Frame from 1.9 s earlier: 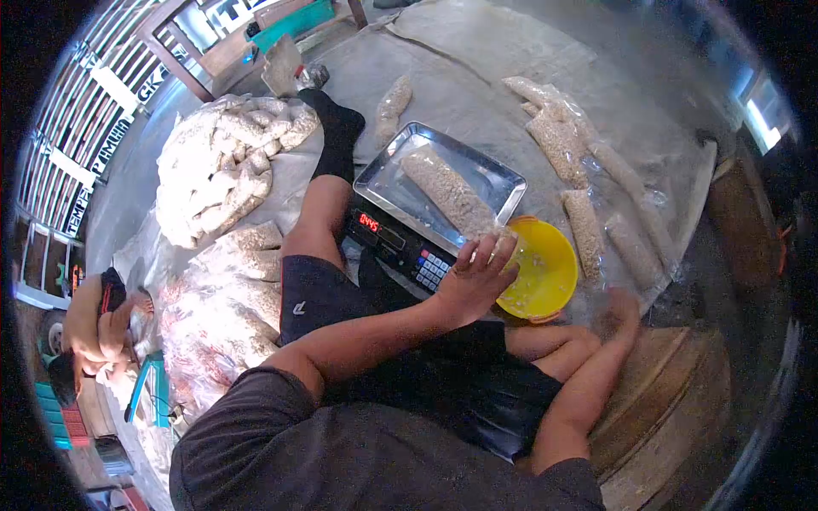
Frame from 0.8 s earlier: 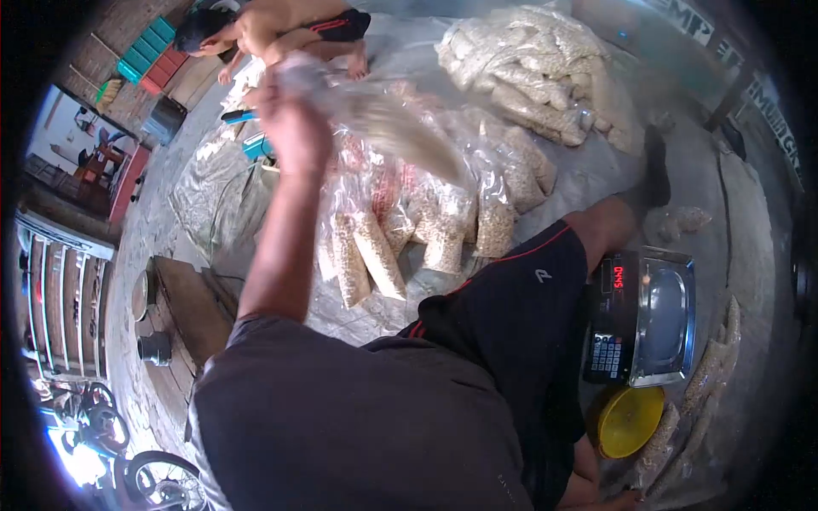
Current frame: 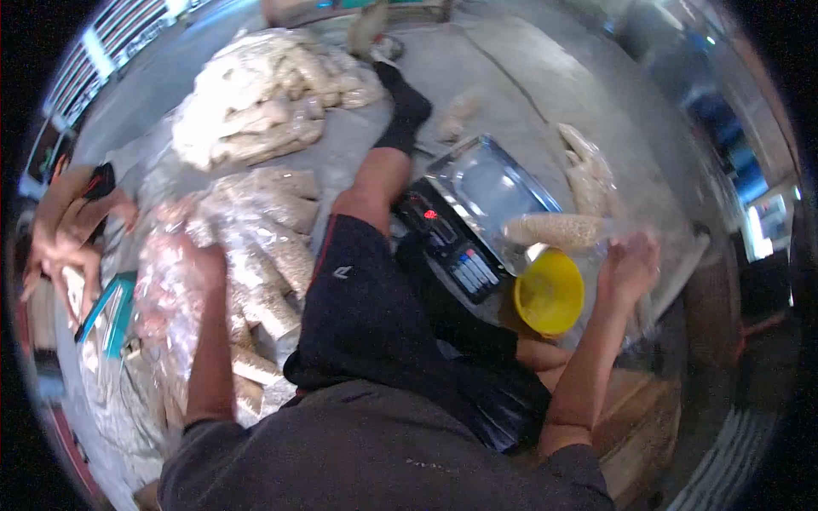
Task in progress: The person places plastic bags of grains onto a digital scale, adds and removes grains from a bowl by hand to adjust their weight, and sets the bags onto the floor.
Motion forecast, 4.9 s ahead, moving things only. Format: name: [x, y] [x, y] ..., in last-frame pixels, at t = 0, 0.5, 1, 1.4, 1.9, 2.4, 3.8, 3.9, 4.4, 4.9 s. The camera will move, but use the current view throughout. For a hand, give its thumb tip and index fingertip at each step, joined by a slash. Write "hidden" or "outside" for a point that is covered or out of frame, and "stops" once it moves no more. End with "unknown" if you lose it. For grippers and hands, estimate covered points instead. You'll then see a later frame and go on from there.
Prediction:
clear plastic bag of grains: [560, 231] [502, 195] [502, 195] [502, 195] [502, 195] [502, 195] [528, 148] [516, 154] [534, 137] [534, 137]
clear plastic bag of grains: [597, 195] [597, 195] [597, 195] [597, 195] [597, 195] [597, 195] [514, 198] [518, 206] [509, 199] [509, 199]
left hand: [211, 228]/[191, 217] [482, 358]/[473, 359] [494, 343]/[475, 357] [512, 330]/[489, 354] [497, 347]/[474, 357] [489, 346]/[471, 359] [559, 121]/[556, 120] [543, 141]/[539, 139] [478, 177]/[478, 162] [399, 226]/[378, 193]
right hand: [639, 234]/[640, 233] [587, 277]/[579, 282] [542, 284]/[549, 276] [535, 289]/[546, 279] [551, 284]/[558, 278] [610, 227]/[612, 237] [553, 247]/[552, 250] [553, 257]/[552, 261] [574, 275]/[579, 272] [555, 283]/[564, 279]

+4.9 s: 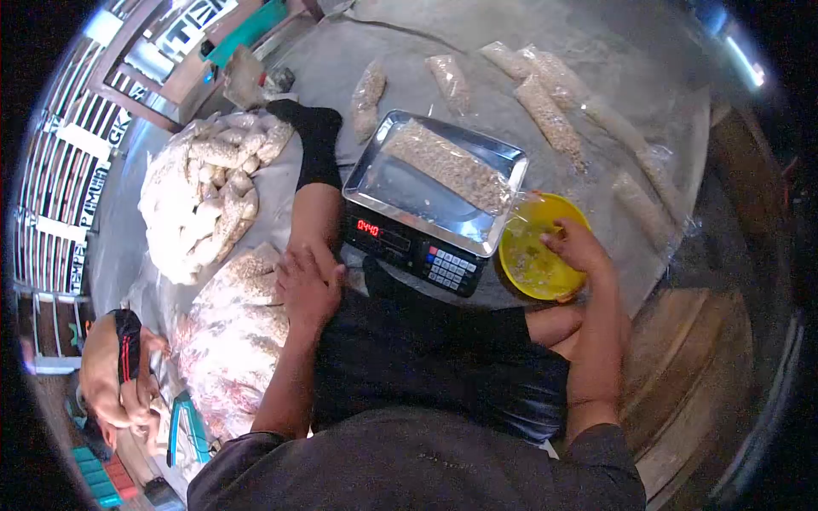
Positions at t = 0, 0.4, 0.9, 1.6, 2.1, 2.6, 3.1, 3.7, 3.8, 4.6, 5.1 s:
clear plastic bag of grains: [449, 166] [449, 166] [449, 166] [445, 150] [449, 18] [485, 73] [485, 83] stops
clear plastic bag of grains: [547, 75] [547, 75] [547, 75] [635, 135] [451, 181] [444, 182] [444, 182] [444, 182] [444, 182] [444, 182] [421, 166]
clear plastic bag of grains: [506, 60] [506, 60] [506, 60] [506, 60] [506, 60] [506, 60] [506, 60] [506, 60] [506, 60] [647, 138] [581, 254]
left hand: [337, 269]/[303, 249] [446, 361]/[422, 323] [484, 321]/[462, 318] [475, 147]/[470, 134] outside [498, 116]/[500, 103] [324, 259]/[305, 241] [343, 236]/[323, 222] [333, 222]/[315, 214] [443, 256]/[441, 217] [463, 206]/[465, 191]
right hand: [545, 239]/[558, 224] [553, 214]/[560, 211] [580, 107]/[583, 119] [662, 84]/[654, 95] [515, 212]/[519, 226] [556, 190]/[556, 190] [557, 217]/[563, 201] [563, 136]/[565, 139] [560, 112]/[568, 116] [662, 53]/[664, 65] [676, 141]/[671, 129]

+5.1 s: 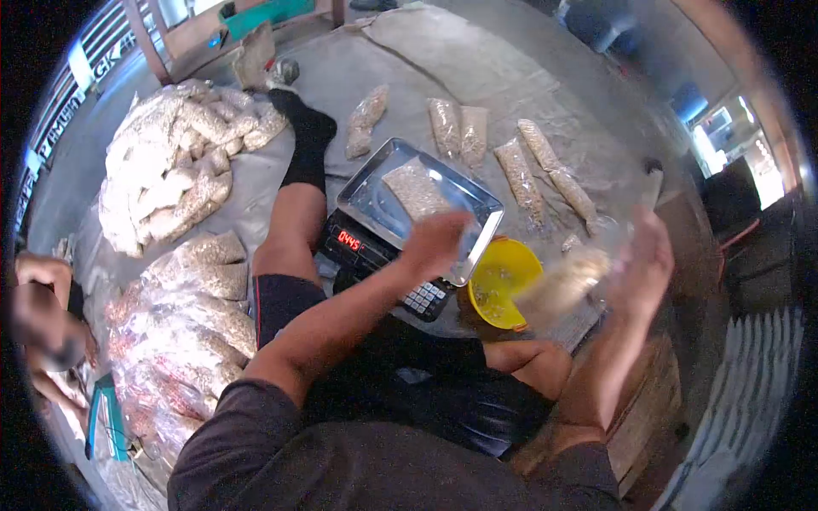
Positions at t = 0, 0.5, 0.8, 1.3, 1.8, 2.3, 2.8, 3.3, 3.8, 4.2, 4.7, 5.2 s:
clear plastic bag of grains: [419, 195] [348, 123] [416, 81] [423, 124] stops
clear plastic bag of grains: [562, 286] [429, 209] stops
left hand: [460, 238]/[465, 226] [404, 21]/[403, 24] [423, 72]/[420, 68] [433, 102]/[434, 93] [301, 214]/[289, 208] [303, 212]/[290, 206] [453, 362]/[453, 359] [494, 328]/[490, 342] [485, 312]/[487, 323] [492, 322]/[482, 315] [480, 280]/[480, 272] [474, 281]/[478, 273]
right hand: [644, 218]/[640, 210] [511, 258]/[506, 261] [540, 249]/[539, 247] [528, 255]/[531, 251] [539, 262]/[541, 257] [539, 271]/[543, 264] [519, 280]/[527, 270] [500, 286]/[501, 275] [480, 305]/[477, 295] [502, 277]/[499, 275] [492, 279]/[486, 277] [485, 262]/[478, 257]

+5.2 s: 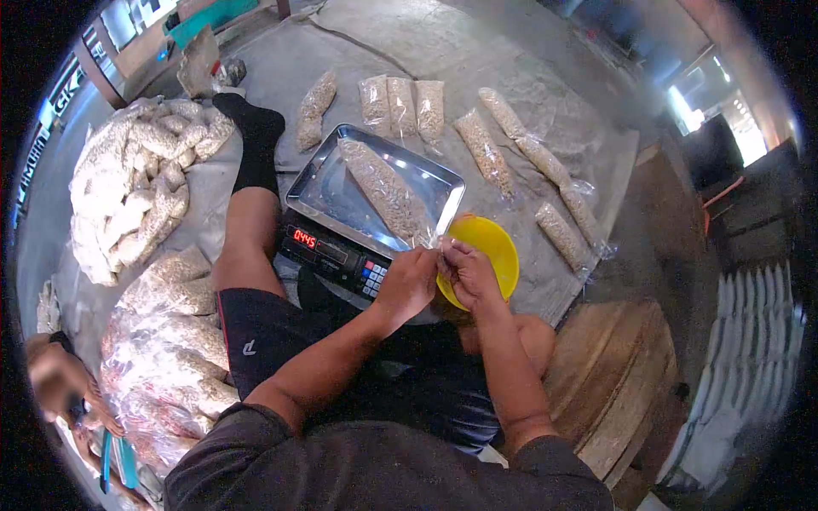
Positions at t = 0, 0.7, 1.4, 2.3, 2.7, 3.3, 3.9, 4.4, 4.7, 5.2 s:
left hand: [435, 268]/[438, 259] [445, 291]/[434, 280] [448, 294]/[450, 303] [447, 292]/[435, 293] [439, 268]/[433, 254] [430, 261]/[424, 249] [455, 315]/[451, 325] [452, 300]/[453, 309] [452, 299]/[454, 308] [445, 286]/[447, 257]
right hand: [446, 245]/[439, 240] [463, 253]/[467, 245] [447, 282]/[448, 276] [474, 258]/[471, 253] [455, 258]/[451, 253] [443, 245]/[436, 240] [454, 271]/[451, 264] [453, 280]/[451, 274] [446, 285]/[446, 281] [468, 265]/[475, 257]

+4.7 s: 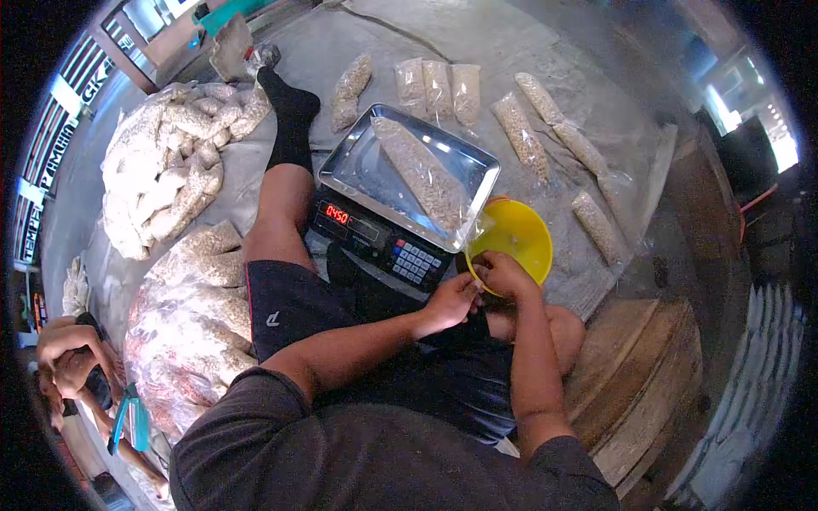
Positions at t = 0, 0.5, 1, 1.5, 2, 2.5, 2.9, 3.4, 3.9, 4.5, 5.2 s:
clear plastic bag of grains: [421, 172] [420, 167] [417, 152] [350, 170] [157, 466] hidden hidden hidden hidden hidden hidden
clear plastic bag of grains: [580, 148] [580, 148] [580, 148] [580, 148] [580, 148] [580, 148] [580, 148] [583, 151] [631, 192] [412, 166] [412, 166]
left hand: [482, 282]/[483, 291] [474, 266]/[477, 235] [458, 248]/[460, 224] [231, 233]/[215, 221] [144, 452]/[147, 451] [154, 313]/[138, 309] [293, 187]/[274, 172] [290, 168]/[270, 165] [291, 173]/[268, 167] [289, 180]/[268, 176] [290, 188]/[267, 178]
right hand: [477, 268]/[478, 263] [501, 249]/[508, 241] [500, 238]/[508, 227] [512, 239]/[514, 234] [509, 229]/[514, 226] [504, 245]/[507, 234] [559, 217]/[561, 220] [621, 171]/[619, 181] [673, 125]/[668, 123] [515, 216]/[518, 208] [493, 260]/[500, 240]

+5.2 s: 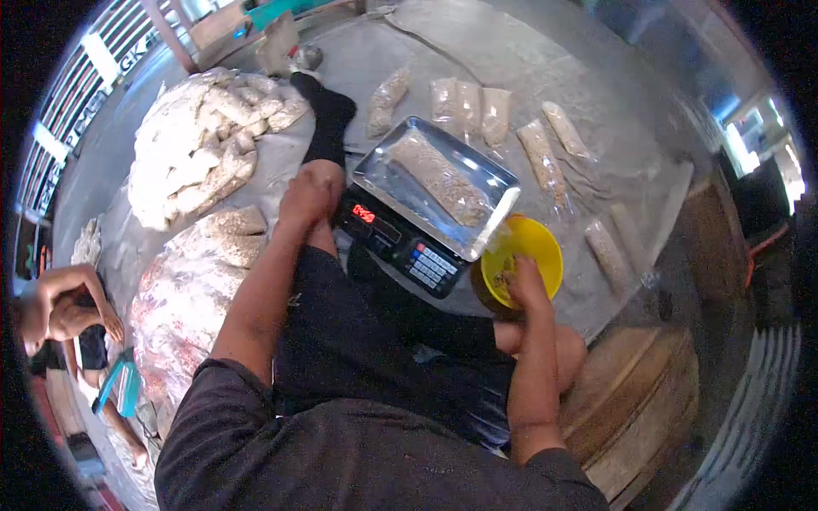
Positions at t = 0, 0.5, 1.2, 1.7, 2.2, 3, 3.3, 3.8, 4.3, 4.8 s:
left hand: [323, 182]/[301, 170] [326, 190]/[308, 175] [463, 302]/[461, 287] [489, 284]/[494, 289] [497, 276]/[499, 284] [511, 264]/[506, 252] [505, 248]/[504, 246] [507, 247]/[506, 243] [489, 233]/[490, 224] [485, 233]/[486, 225]
right hand: [506, 274]/[514, 256] [501, 266]/[505, 256] [509, 279]/[511, 268] [500, 278]/[496, 269] [491, 282]/[489, 284] [529, 256]/[523, 253] [533, 252]/[521, 257] [517, 240]/[505, 238] [513, 204]/[501, 215] [502, 210]/[493, 218]

